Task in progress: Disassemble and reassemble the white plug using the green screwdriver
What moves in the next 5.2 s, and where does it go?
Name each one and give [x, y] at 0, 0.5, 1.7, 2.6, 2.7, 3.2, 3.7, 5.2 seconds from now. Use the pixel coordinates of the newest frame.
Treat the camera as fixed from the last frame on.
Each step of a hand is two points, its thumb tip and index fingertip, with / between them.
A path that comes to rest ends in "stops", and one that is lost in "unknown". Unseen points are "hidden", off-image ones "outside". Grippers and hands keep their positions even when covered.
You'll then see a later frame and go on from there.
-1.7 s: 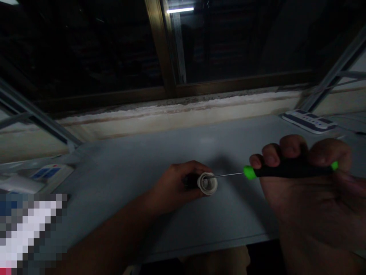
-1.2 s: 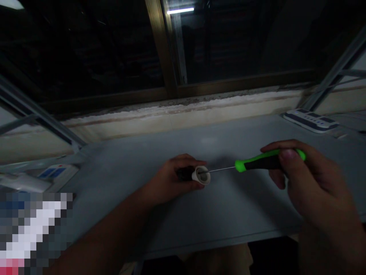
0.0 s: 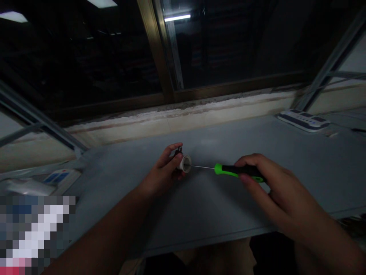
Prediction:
green and black screwdriver: [233, 171] [233, 171] [234, 172] [245, 179] [245, 179] [248, 179] [242, 170] [259, 158]
left hand: [185, 153]/[182, 146] [184, 153]/[181, 147] [184, 151]/[180, 146] [186, 155]/[185, 150] [186, 155]/[186, 150] [186, 156]/[189, 152] [186, 154]/[187, 151] [185, 155]/[183, 153]
right hand: [241, 178]/[234, 172] [242, 170]/[236, 169] [237, 181]/[235, 174] [234, 187]/[252, 174] [234, 188]/[248, 173] [247, 188]/[251, 167] [251, 169]/[245, 157] [261, 163]/[275, 146]

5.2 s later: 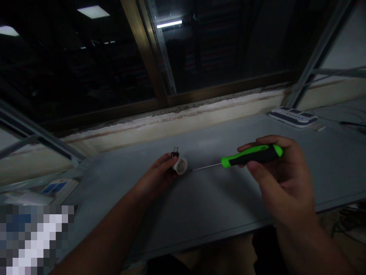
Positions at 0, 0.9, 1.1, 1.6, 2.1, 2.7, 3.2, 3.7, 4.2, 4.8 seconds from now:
green and black screwdriver: [246, 157] [233, 160] [232, 161] [231, 163] [234, 158] [237, 156] [235, 157] [234, 167] [235, 167] [236, 165]
white socket plug with black base: [179, 164] [185, 166] stops
left hand: [180, 157]/[179, 156] [184, 161]/[184, 156] [185, 162]/[186, 158] [185, 161]/[188, 160] [186, 161]/[189, 161] [184, 160]/[188, 160] stops
right hand: [247, 161]/[259, 145] [229, 172]/[247, 153] [227, 172]/[242, 154] [226, 175]/[241, 154] [230, 165]/[244, 151] [234, 161]/[248, 148] [233, 163]/[248, 150] [225, 177]/[245, 164] [238, 175]/[238, 169] [233, 172]/[246, 153]

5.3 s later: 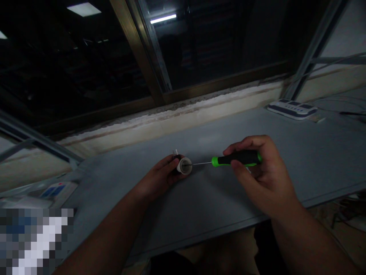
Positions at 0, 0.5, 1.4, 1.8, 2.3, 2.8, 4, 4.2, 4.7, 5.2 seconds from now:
green and black screwdriver: [232, 160] [236, 158] [227, 165] [225, 166] [219, 164] [218, 166] [214, 172] [219, 165] [217, 166] [223, 172]
white socket plug with black base: [183, 165] [181, 165] [181, 165] [181, 165] [178, 159] [176, 159] [174, 158] [175, 160] [174, 160] [181, 169]
left hand: [181, 160]/[183, 158] [181, 159]/[181, 156] [180, 160]/[184, 155] [180, 160]/[184, 155] [176, 156]/[175, 152] [176, 155]/[174, 152] [174, 151]/[174, 151] [176, 153]/[177, 152] [176, 152]/[177, 154] [180, 157]/[187, 167]
right hand: [231, 164]/[238, 152] [237, 171]/[250, 153] [226, 177]/[233, 158] [223, 177]/[230, 159] [227, 158]/[220, 159] [223, 166]/[220, 161] [219, 169]/[215, 161] [219, 171]/[222, 161] [218, 172]/[223, 162] [230, 182]/[234, 178]

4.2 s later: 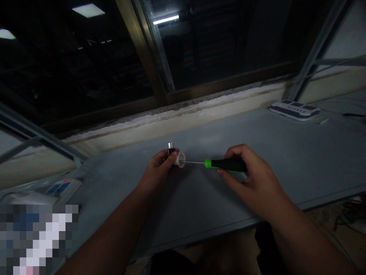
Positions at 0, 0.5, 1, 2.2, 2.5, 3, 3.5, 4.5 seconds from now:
green and black screwdriver: [221, 164] [219, 165] [226, 171] [236, 166] [221, 161] [221, 160] [221, 163] [226, 159]
white socket plug with black base: [178, 159] [177, 159] [184, 168] [190, 180] [183, 166] [181, 162] stops
left hand: [179, 152]/[179, 152] [178, 151]/[179, 153] [183, 156]/[189, 166] [192, 167]/[196, 174] [186, 157]/[186, 161] [183, 155]/[180, 159] [181, 155]/[178, 158] [181, 157]/[182, 158]
right hand: [221, 170]/[224, 160] [220, 171]/[225, 161] [233, 180]/[236, 176] [277, 153]/[246, 160] [237, 148]/[224, 150] [227, 162]/[222, 156] [225, 168]/[223, 160] [224, 166]/[235, 152]

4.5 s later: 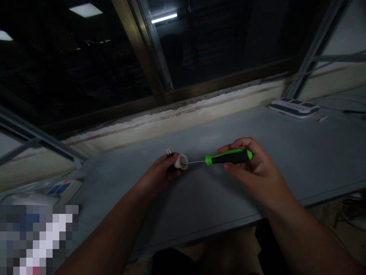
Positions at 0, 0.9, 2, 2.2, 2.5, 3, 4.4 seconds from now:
green and black screwdriver: [224, 157] [225, 172] [233, 185] [220, 181] [217, 180] [217, 180] [215, 178]
white socket plug with black base: [180, 161] [178, 167] [185, 161] [188, 164] [191, 166] [194, 168] [194, 165]
left hand: [180, 156]/[181, 158] [180, 160]/[181, 162] [185, 167]/[186, 157] [189, 171]/[190, 160] [193, 175]/[188, 167] [191, 174]/[192, 172] [196, 169]/[194, 173]
right hand: [223, 165]/[233, 150] [224, 185]/[231, 168] [216, 183]/[211, 178] [206, 181]/[199, 165] [208, 180]/[198, 163] [207, 178]/[199, 161] [210, 175]/[200, 158]

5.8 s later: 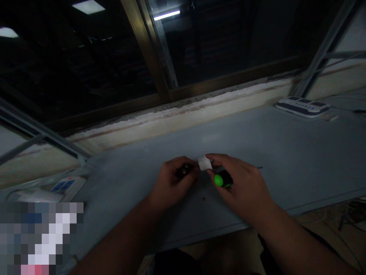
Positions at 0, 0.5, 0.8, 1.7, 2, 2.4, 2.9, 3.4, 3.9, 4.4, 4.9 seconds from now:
green and black screwdriver: [225, 179] [224, 178] [224, 178] [225, 177] [224, 180] [224, 179] [223, 179] [223, 180] [221, 185] [248, 178] [310, 155]
white socket plug with black base: [201, 164] [201, 164] [200, 164] [200, 163] [200, 165] [200, 165] [200, 165] [200, 165] [198, 170] [199, 175] [194, 168]
left hand: [198, 170]/[199, 174] [199, 172]/[197, 171] [198, 170]/[196, 170] [198, 170]/[197, 171] [198, 173]/[197, 173] [199, 171]/[197, 173] [201, 172]/[198, 173] [200, 175]/[197, 174] [205, 182]/[202, 168] [202, 184]/[207, 171] [194, 175]/[199, 161]
right hand: [214, 174]/[206, 159] [214, 174]/[205, 159] [215, 173]/[207, 158] [214, 173]/[207, 159] [213, 175]/[205, 162] [213, 175]/[205, 163] [213, 175]/[204, 163] [214, 176]/[205, 165] [213, 185]/[205, 179] [225, 172]/[231, 174] [343, 147]/[308, 154]

